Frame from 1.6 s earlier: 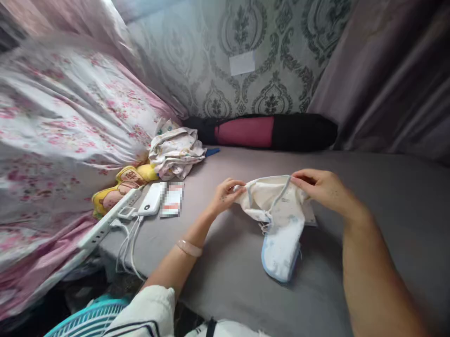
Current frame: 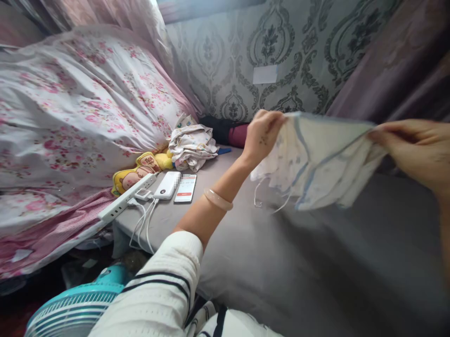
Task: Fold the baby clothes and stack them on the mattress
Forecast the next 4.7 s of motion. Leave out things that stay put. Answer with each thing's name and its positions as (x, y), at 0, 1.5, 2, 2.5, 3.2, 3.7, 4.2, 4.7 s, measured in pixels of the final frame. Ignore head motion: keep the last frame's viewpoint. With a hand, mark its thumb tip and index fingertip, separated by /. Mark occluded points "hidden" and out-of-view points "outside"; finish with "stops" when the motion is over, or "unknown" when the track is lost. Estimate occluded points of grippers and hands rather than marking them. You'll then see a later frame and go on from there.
white baby shirt with blue trim: (316, 167) (312, 175) (302, 166) (303, 173) (314, 177) (312, 171) (314, 227) (280, 236)
left hand: (295, 124)/(292, 127) (300, 139)/(294, 143) unknown
right hand: (364, 132)/(364, 131) (358, 152)/(345, 160) (353, 144)/(347, 151) (354, 145)/(346, 149) (365, 140)/(354, 146) (364, 139)/(355, 144) (392, 174)/(367, 177) (308, 195)/(306, 198)

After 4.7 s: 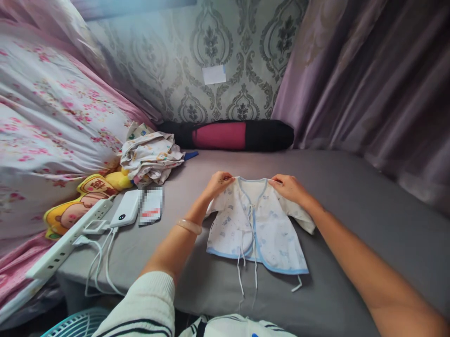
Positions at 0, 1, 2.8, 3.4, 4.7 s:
white baby shirt with blue trim: (255, 226) (253, 207) (252, 198) stops
left hand: (235, 179)/(234, 181) (236, 172)/(236, 172) (215, 192)/(213, 193) (206, 184)/(210, 177) (212, 189)/(210, 191)
right hand: (270, 181)/(270, 184) (266, 175)/(265, 177) (297, 191)/(294, 188) (306, 185)/(299, 179) (298, 191)/(296, 197)

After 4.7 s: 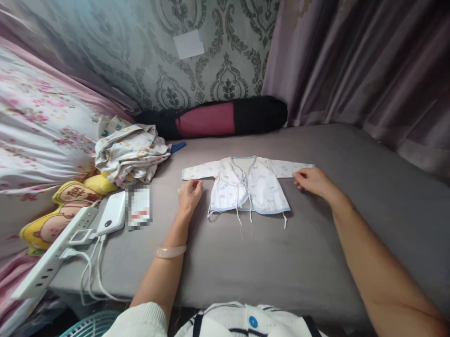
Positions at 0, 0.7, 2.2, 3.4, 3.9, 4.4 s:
left hand: (202, 182)/(201, 184) (242, 205)/(244, 193) (243, 204)/(242, 204) (235, 196)/(225, 183) (235, 194)/(226, 184) (240, 197)/(245, 197)
right hand: (294, 174)/(292, 180) (249, 203)/(249, 194) (245, 170)/(245, 171) (218, 172)/(219, 165) (226, 162)/(224, 160) (245, 186)/(246, 181)

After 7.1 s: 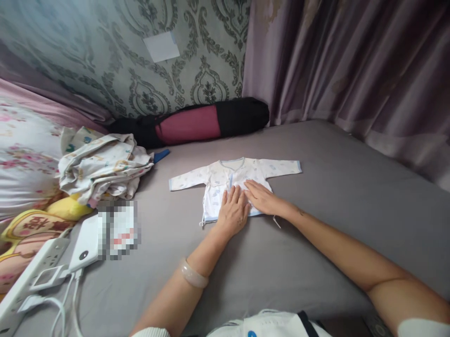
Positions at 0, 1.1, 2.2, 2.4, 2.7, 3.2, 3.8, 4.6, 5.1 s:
right hand: (246, 192)/(242, 186) (236, 167)/(242, 160) (213, 171)/(212, 163) (213, 168)/(211, 162) (229, 176)/(229, 163) (231, 218)/(234, 200) (254, 218)/(254, 222) (283, 225)/(295, 231) (273, 182)/(269, 181)

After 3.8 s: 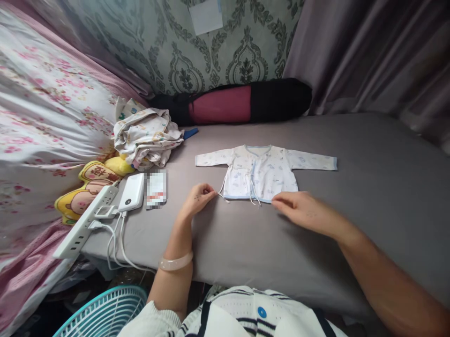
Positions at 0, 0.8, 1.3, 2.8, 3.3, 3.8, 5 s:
white baby shirt with blue trim: (258, 174) (268, 174) (261, 175) stops
left hand: (218, 193)/(215, 196) (252, 174)/(252, 170) (278, 192)/(278, 190) (265, 182)/(256, 170) (246, 167)/(250, 170) (242, 168)/(245, 168) (259, 180)/(263, 177)
right hand: (275, 203)/(274, 208) (305, 218)/(317, 226) (300, 174)/(296, 173) (263, 155)/(270, 148) (260, 164)/(266, 156) (254, 186)/(258, 173) (306, 149)/(299, 146)

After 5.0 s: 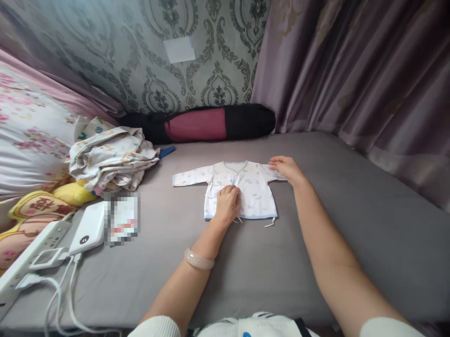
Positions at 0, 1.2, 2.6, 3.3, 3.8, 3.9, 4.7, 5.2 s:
left hand: (238, 195)/(242, 192) (264, 177)/(261, 170) (228, 190)/(228, 178) (227, 202)/(225, 199) (226, 203)/(224, 201) (226, 203)/(223, 201) (227, 206)/(223, 195) (234, 210)/(233, 197)
right hand: (276, 163)/(270, 160) (293, 161)/(295, 162) unknown

